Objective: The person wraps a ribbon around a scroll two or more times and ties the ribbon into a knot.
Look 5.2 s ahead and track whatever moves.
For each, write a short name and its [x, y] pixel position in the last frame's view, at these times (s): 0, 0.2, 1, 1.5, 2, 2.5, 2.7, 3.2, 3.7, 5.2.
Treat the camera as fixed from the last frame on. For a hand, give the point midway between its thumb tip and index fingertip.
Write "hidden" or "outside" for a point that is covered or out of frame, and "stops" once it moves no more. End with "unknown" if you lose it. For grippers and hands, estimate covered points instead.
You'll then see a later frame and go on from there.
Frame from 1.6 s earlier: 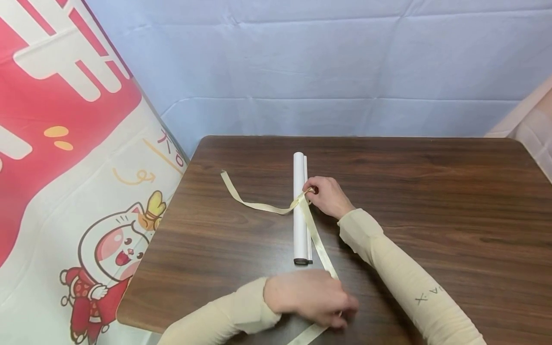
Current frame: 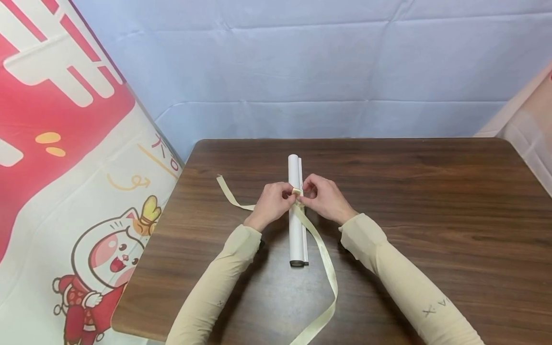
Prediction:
left hand: [302, 196] [300, 194] [300, 196] [302, 197] [303, 199] [300, 199] [298, 198] [294, 195] [291, 198] [271, 201]
right hand: [307, 197] [308, 210] [309, 206] [309, 199] [305, 198] [302, 198] [302, 198] [308, 196] [311, 195] [329, 199]

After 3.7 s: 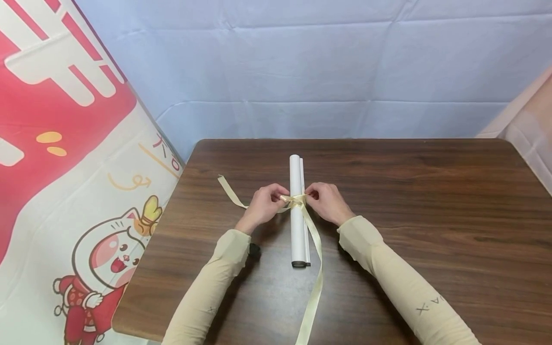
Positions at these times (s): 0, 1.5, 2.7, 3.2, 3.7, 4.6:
left hand: [293, 198] [273, 202] [284, 210] [271, 201] [269, 201] [266, 199]
right hand: [313, 195] [331, 200] [322, 198] [325, 197] [331, 201] [330, 199]

